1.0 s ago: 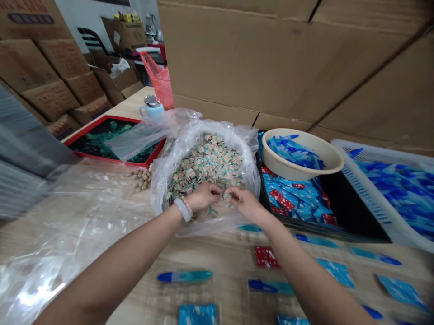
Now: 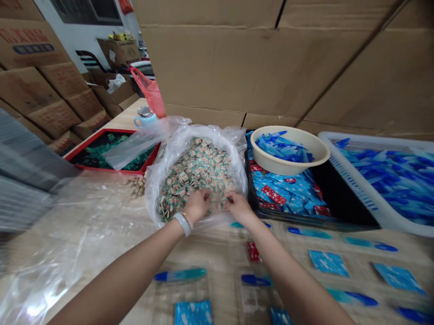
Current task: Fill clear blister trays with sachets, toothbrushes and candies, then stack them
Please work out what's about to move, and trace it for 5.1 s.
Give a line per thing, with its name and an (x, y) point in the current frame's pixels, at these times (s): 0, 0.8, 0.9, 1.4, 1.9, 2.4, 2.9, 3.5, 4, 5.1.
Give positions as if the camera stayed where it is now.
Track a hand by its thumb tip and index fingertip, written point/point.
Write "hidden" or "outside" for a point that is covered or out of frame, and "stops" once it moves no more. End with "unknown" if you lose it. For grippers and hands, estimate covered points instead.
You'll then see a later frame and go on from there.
left hand: (211, 200)/(213, 199) (224, 208)/(220, 204) (221, 206)/(219, 202) (216, 203)/(221, 201) (217, 203)/(221, 204) (217, 205)/(223, 207) (218, 190)/(219, 190) (214, 201)/(219, 201) (217, 203)/(220, 202) (187, 223)/(191, 219)

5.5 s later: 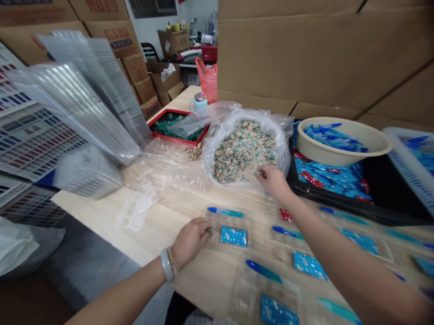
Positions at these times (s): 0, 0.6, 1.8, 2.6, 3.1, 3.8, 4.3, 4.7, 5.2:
small stack of tan-green sachets: (208, 232) (211, 234) (215, 229) (214, 225) stops
small stack of tan-green sachets: (260, 173) (286, 203) (271, 210) stops
small stack of tan-green sachets: hidden hidden hidden hidden hidden hidden (237, 170) (240, 169) (251, 173)
left hand: (208, 234)/(214, 231) (209, 237)/(215, 234) (212, 237)/(219, 226) (230, 162)/(229, 164) (221, 166)/(223, 167) (220, 169)/(221, 169) (229, 165)/(234, 164) (239, 171)/(243, 171) (248, 173)/(254, 173)
right hand: (258, 175)/(257, 172) (287, 208)/(285, 204) (277, 211)/(273, 212) (242, 168)/(238, 167) (238, 170)/(235, 172) (230, 175)/(225, 175) (237, 173)/(236, 173) (244, 174)/(241, 169) (255, 176)/(250, 171)

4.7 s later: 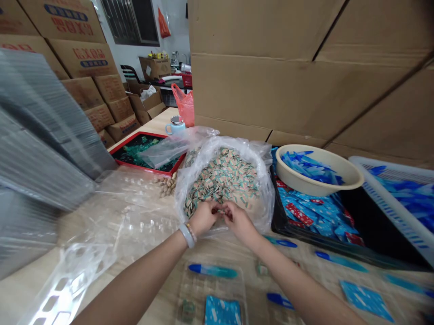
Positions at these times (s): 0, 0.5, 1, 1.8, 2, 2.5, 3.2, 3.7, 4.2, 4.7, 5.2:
small stack of tan-green sachets: (221, 210) (234, 212) (235, 211) (236, 210) (236, 213) (235, 213) (242, 215) (241, 210) (242, 213) (245, 211) (246, 212)
left hand: (220, 214)/(225, 212) (231, 213)/(238, 212) (233, 212)/(237, 211) (232, 209)/(237, 203) (227, 208)/(228, 210) (228, 215)/(229, 212) (231, 221)/(232, 219) (232, 225)/(233, 221) (225, 205)/(226, 209) (226, 198)/(226, 198) (225, 202)/(226, 201)
right hand: (227, 216)/(222, 209) (239, 216)/(233, 209) (240, 213)/(234, 208) (239, 215)/(234, 211) (238, 215)/(233, 213) (237, 219)/(230, 214) (248, 217)/(241, 216) (245, 212)/(242, 211) (245, 218)/(239, 216) stops

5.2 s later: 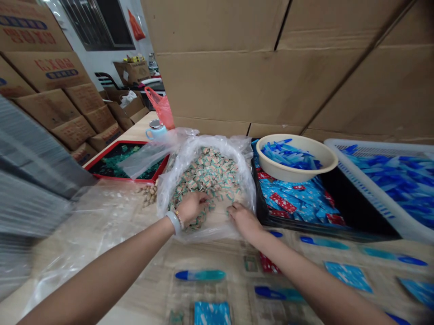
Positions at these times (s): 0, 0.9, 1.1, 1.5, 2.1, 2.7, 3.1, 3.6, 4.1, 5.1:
small stack of tan-green sachets: hidden hidden hidden hidden hidden (223, 212) (215, 203) (272, 285) outside outside
small stack of tan-green sachets: (231, 210) (228, 207) (225, 208) (223, 213) (222, 211) (230, 213) (234, 204) outside outside outside
left hand: (208, 203)/(210, 202) (217, 208)/(221, 202) (218, 210)/(224, 207) (219, 216)/(226, 214) (220, 213)/(225, 213) (223, 214)/(228, 212) (220, 206)/(222, 203) (281, 301)/(273, 293) outside outside
right hand: (233, 215)/(228, 216) (233, 212)/(226, 209) (232, 212)/(225, 208) (232, 215)/(226, 214) (231, 215)/(223, 213) (232, 215)/(225, 212) (240, 211)/(232, 208) outside outside outside

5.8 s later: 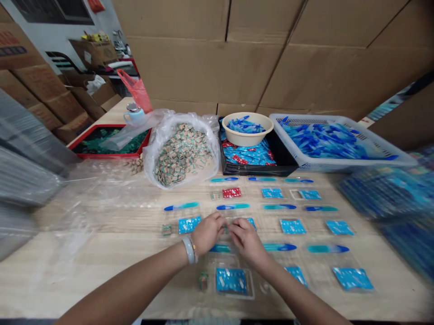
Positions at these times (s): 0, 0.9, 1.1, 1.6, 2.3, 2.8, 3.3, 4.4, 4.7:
left hand: (223, 229)/(227, 229) (190, 162)/(192, 164) (190, 164)/(190, 167) (190, 159)/(193, 159) (185, 151)/(186, 151) (192, 154)/(192, 154) (192, 154)/(193, 156) (187, 161)/(190, 156) (191, 161)/(194, 157)
right hand: (232, 232)/(224, 230) (205, 159)/(201, 158) (204, 161)/(203, 161) (202, 160)/(200, 158) (195, 153)/(198, 155) (193, 152)/(198, 154) (193, 154)/(194, 152) (195, 159)/(190, 160) (195, 160)/(190, 158)

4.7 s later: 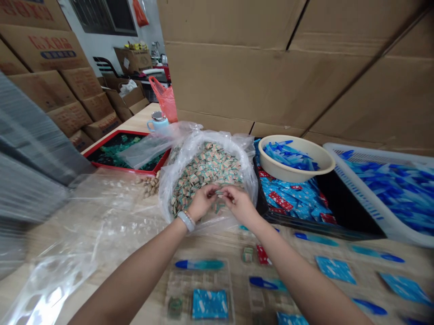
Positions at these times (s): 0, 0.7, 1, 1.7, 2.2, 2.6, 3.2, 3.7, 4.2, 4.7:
small bunch of tan-green sachets: (220, 193) (216, 191) (221, 200) (215, 202) (208, 202) (209, 209) (210, 197) (217, 198) (221, 198) (225, 203)
left hand: (219, 197)/(223, 193) (216, 190)/(216, 189) (206, 204)/(210, 203) (203, 204)/(205, 203) (200, 202)/(201, 200) (201, 206)/(204, 204) (199, 202)/(202, 200) (204, 203)/(208, 202) (216, 207)/(223, 205) (216, 211)/(223, 212)
right hand: (225, 197)/(220, 194) (221, 195)/(216, 192) (224, 204)/(221, 204) (218, 210)/(216, 209) (211, 209)/(208, 207) (212, 215)/(207, 214) (212, 200)/(208, 191) (219, 201)/(215, 199) (222, 199)/(222, 196) (228, 207)/(221, 204)

